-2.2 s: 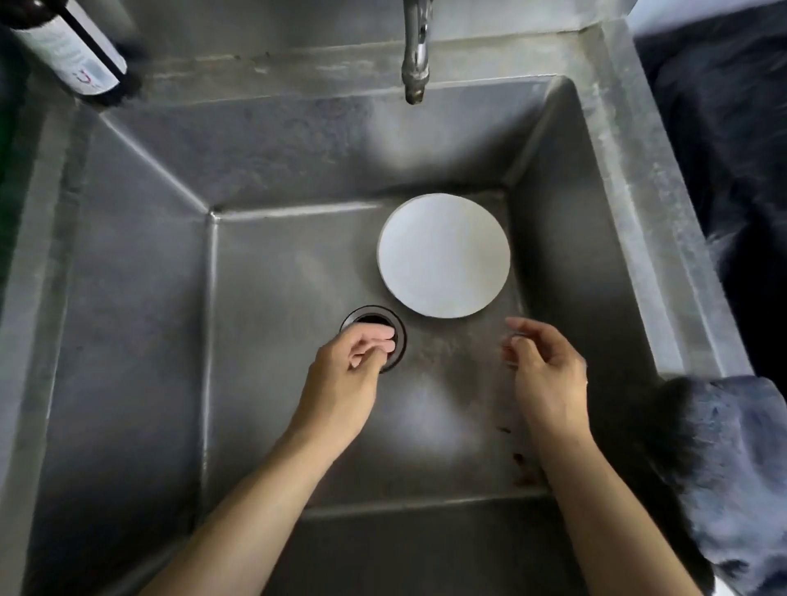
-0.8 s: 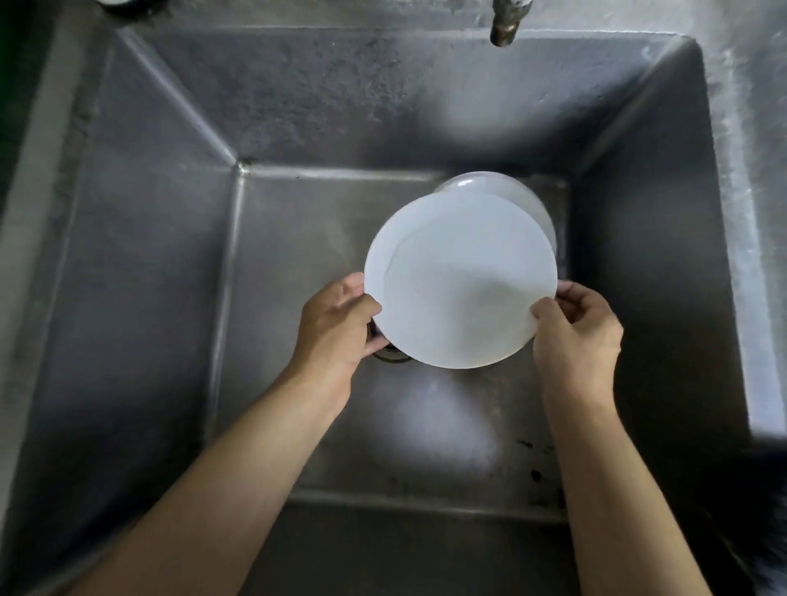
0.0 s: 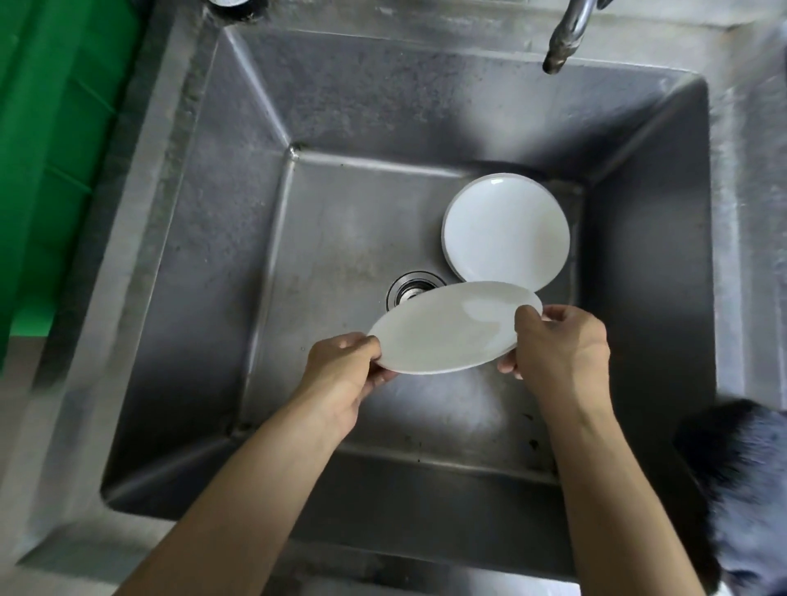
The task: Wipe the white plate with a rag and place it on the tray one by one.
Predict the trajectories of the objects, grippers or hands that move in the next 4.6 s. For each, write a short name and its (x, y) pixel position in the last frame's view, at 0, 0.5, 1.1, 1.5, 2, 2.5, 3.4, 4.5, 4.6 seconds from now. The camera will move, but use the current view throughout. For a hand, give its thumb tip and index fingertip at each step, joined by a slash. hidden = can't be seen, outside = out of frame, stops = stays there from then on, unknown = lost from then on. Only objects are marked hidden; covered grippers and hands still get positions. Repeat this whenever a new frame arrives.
white plate: (454, 327) (446, 328) (543, 379) (655, 471) outside hidden hidden hidden hidden
dark gray rag: (742, 492) (742, 492) (720, 441) (668, 401) outside (785, 66) (550, 129) outside outside
left hand: (374, 353)/(382, 344) (350, 290)/(374, 291) (398, 269)/(424, 303) (478, 297)/(495, 336) (656, 238)/(649, 301) unknown
right hand: (531, 318)/(528, 313) (504, 399)/(517, 370) (766, 492)/outside (711, 490)/outside outside unknown

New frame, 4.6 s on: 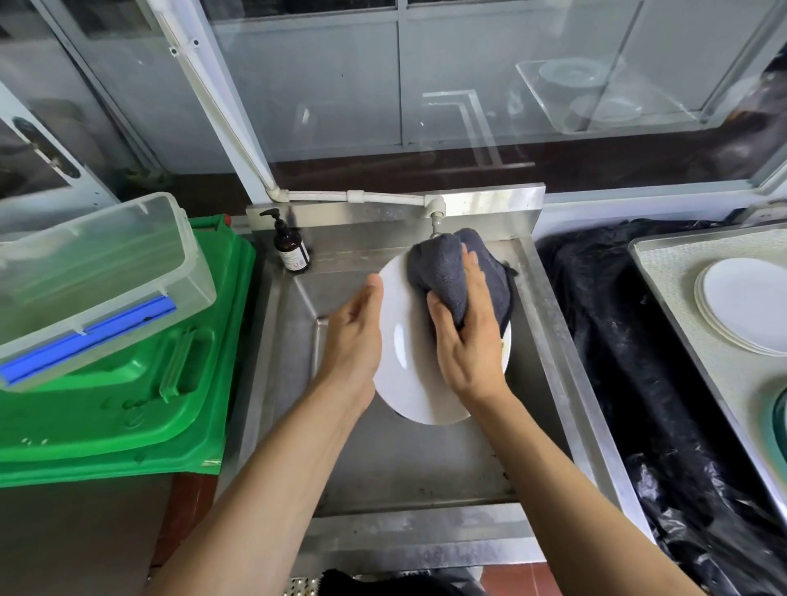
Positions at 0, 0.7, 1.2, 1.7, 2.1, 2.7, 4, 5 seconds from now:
white plate: (439, 335) (421, 331) (416, 336) (402, 324) (389, 305) (394, 298) (419, 319) (417, 297)
dark gray rag: (460, 278) (418, 282) (425, 306) (436, 285) (413, 363) (460, 305) (487, 249) (405, 321)
left hand: (378, 274)/(399, 285) (354, 284)/(382, 284) (359, 280)/(382, 294) (327, 269)/(342, 282) (312, 260)/(324, 269) (319, 270)/(346, 283) (388, 262)/(401, 262) (363, 248)/(389, 274)
right hand: (432, 296)/(456, 251) (392, 318)/(395, 265) (395, 330)/(410, 281) (436, 311)/(447, 267) (395, 403)/(400, 353) (434, 328)/(445, 320) (481, 253)/(473, 256) (388, 358)/(386, 307)

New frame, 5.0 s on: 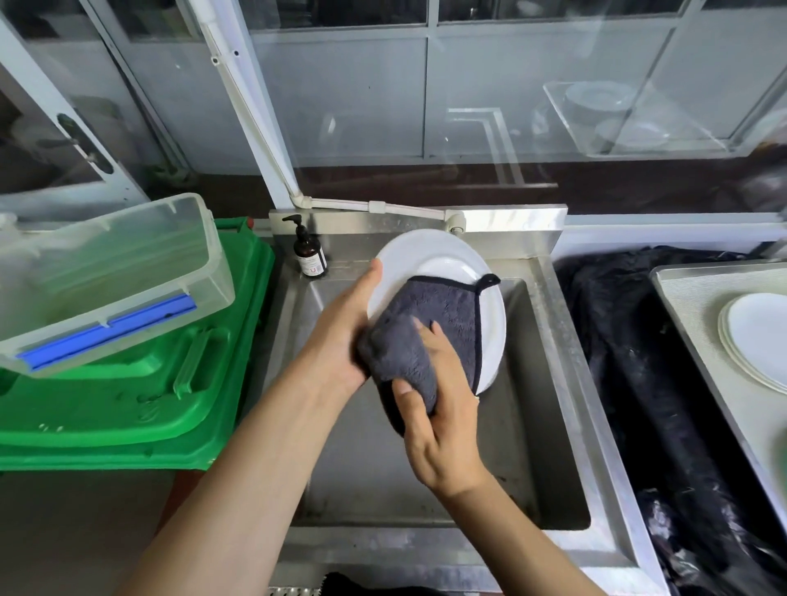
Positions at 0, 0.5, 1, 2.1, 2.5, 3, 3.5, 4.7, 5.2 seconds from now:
white plate: (435, 313) (428, 313) (430, 336) (434, 335) (413, 319) (431, 313) (449, 322) (517, 376) (497, 361)
dark gray rag: (424, 338) (526, 336) (434, 284) (429, 286) (490, 313) (433, 359) (525, 356) hidden hidden
left hand: (385, 261)/(408, 288) (364, 258)/(390, 265) (376, 274)/(395, 277) (381, 292)/(406, 289) (358, 264)/(368, 265) (362, 263)/(377, 278) (403, 276)/(411, 279) (453, 340)/(463, 338) (412, 354)/(420, 357)
right hand: (405, 374)/(406, 323) (535, 338)/(520, 321) (416, 315)/(420, 267) (410, 297)/(412, 256) (494, 311)/(488, 311) (394, 393)/(408, 346) (531, 364)/(527, 359) (595, 404)/(580, 374) (564, 363)/(571, 361)

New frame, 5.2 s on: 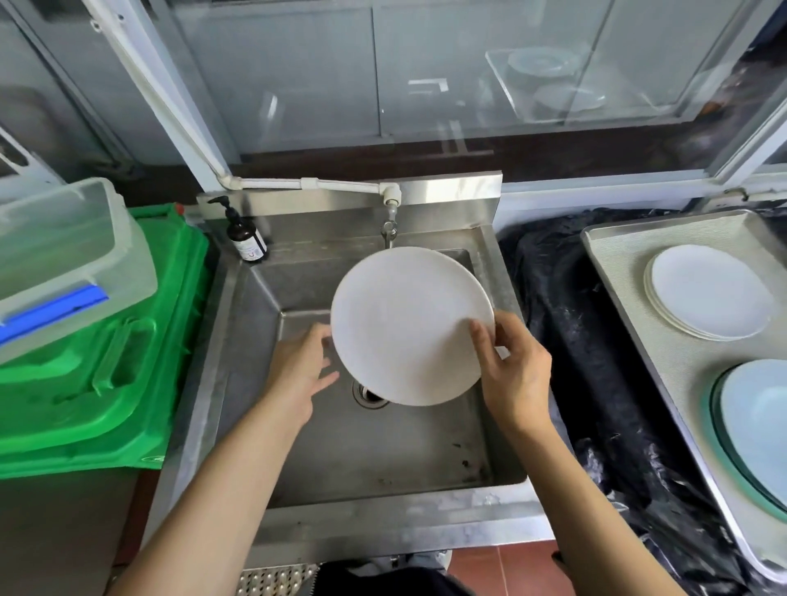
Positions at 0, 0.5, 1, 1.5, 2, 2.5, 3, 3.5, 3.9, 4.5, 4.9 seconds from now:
white plate: (412, 326) (412, 339) (527, 346) (676, 347) (710, 315) (715, 289) (707, 289) stops
left hand: (330, 326)/(338, 330) (332, 320)/(343, 321) (457, 312)/(468, 316) (616, 312)/(626, 320) (666, 285)/(675, 290) (690, 274)/(695, 276) (706, 285)/(699, 277) (668, 299)/(678, 287) (563, 315)/(586, 296) (382, 343)/(398, 327) (351, 366)/(366, 353)
right hand: (475, 322)/(481, 319) (503, 340)/(478, 335) (639, 356)/(616, 338) outside/(771, 338) outside outside (771, 301)/(772, 287) (727, 296)/(719, 279) (626, 299)/(617, 280) (454, 341)/(449, 321) (419, 373)/(416, 356)

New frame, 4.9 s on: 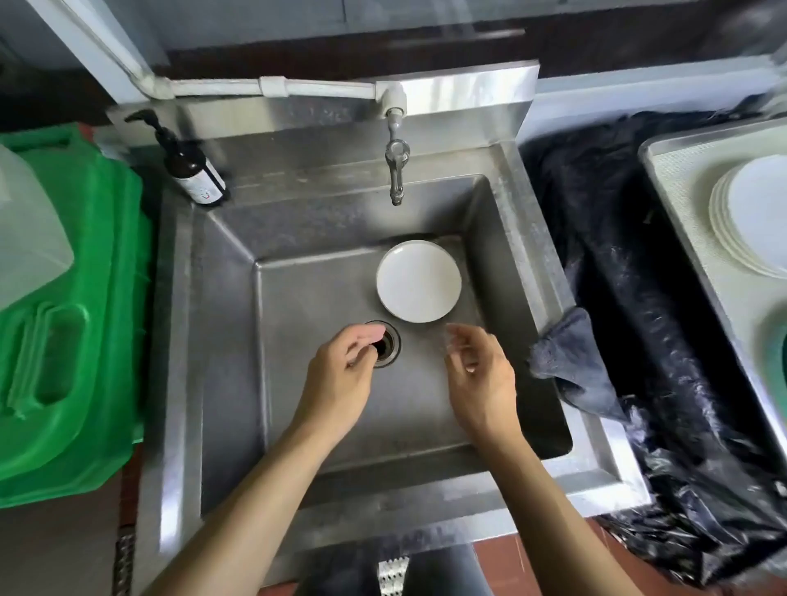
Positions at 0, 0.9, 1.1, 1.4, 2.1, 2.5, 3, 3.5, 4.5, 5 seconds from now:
white plate: (418, 281) (418, 281) (418, 281) (413, 286) (379, 350) (369, 342) (379, 321) (419, 339) (474, 325) (478, 321)
dark gray rag: (575, 362) (575, 362) (575, 362) (575, 362) (575, 362) (575, 362) (575, 362) (580, 354) (582, 287) (478, 267)
left hand: (366, 348)/(384, 330) (391, 302)/(379, 279) (390, 298)/(380, 278) (380, 307)/(373, 284) (346, 385)/(348, 377) (323, 354)/(333, 351) (318, 316)/(342, 314) (360, 306)/(379, 326) (390, 264)/(413, 279) (384, 237)/(410, 275)
right hand: (455, 350)/(448, 329) (453, 298)/(458, 285) (454, 296)/(458, 287) (453, 300)/(456, 286) (416, 323)/(420, 323) (411, 351)/(416, 332) (422, 361)/(437, 342) (542, 342)/(557, 330) (625, 295)/(629, 274) (474, 306)/(510, 235)

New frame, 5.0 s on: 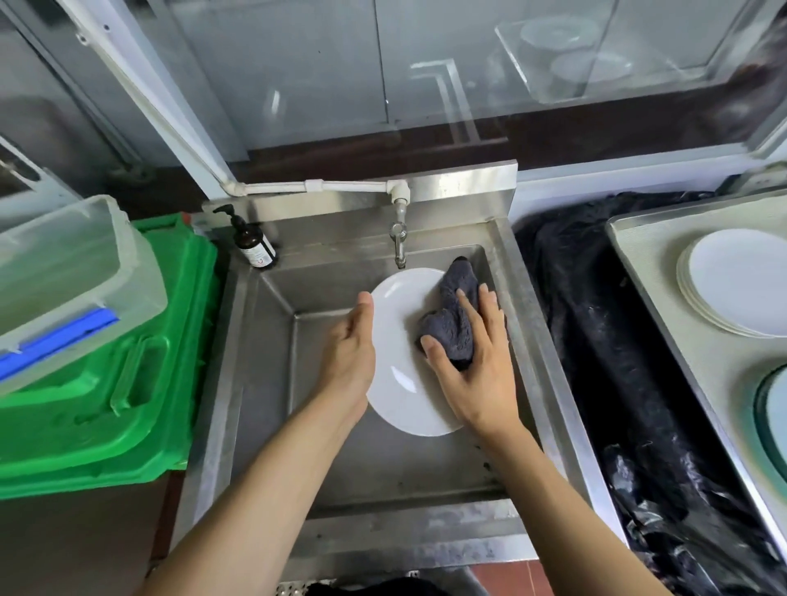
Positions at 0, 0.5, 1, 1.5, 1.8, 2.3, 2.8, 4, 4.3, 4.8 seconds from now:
white plate: (430, 351) (419, 334) (411, 318) (396, 310) (382, 301) (379, 307) (380, 324) (332, 310) (349, 301) (330, 302)
dark gray rag: (453, 317) (438, 287) (418, 284) (383, 332) (436, 328) (409, 280) (388, 285) (400, 334) (359, 347) (410, 323)
left hand: (363, 290)/(384, 317) (350, 274)/(373, 293) (344, 263)/(366, 283) (315, 260)/(331, 273) (303, 244)/(324, 258) (304, 236)/(330, 259) (307, 263)/(331, 270) (244, 261)/(276, 281) (250, 265)/(275, 275) (268, 282)/(278, 278)
right hand: (426, 339)/(459, 291) (403, 309)/(418, 261) (389, 297)/(403, 243) (362, 385)/(354, 339) (418, 361)/(424, 316) (355, 318)/(364, 265) (332, 317)/(338, 260) (377, 351)/(379, 301) (313, 402)/(309, 344) (362, 327)/(373, 303)

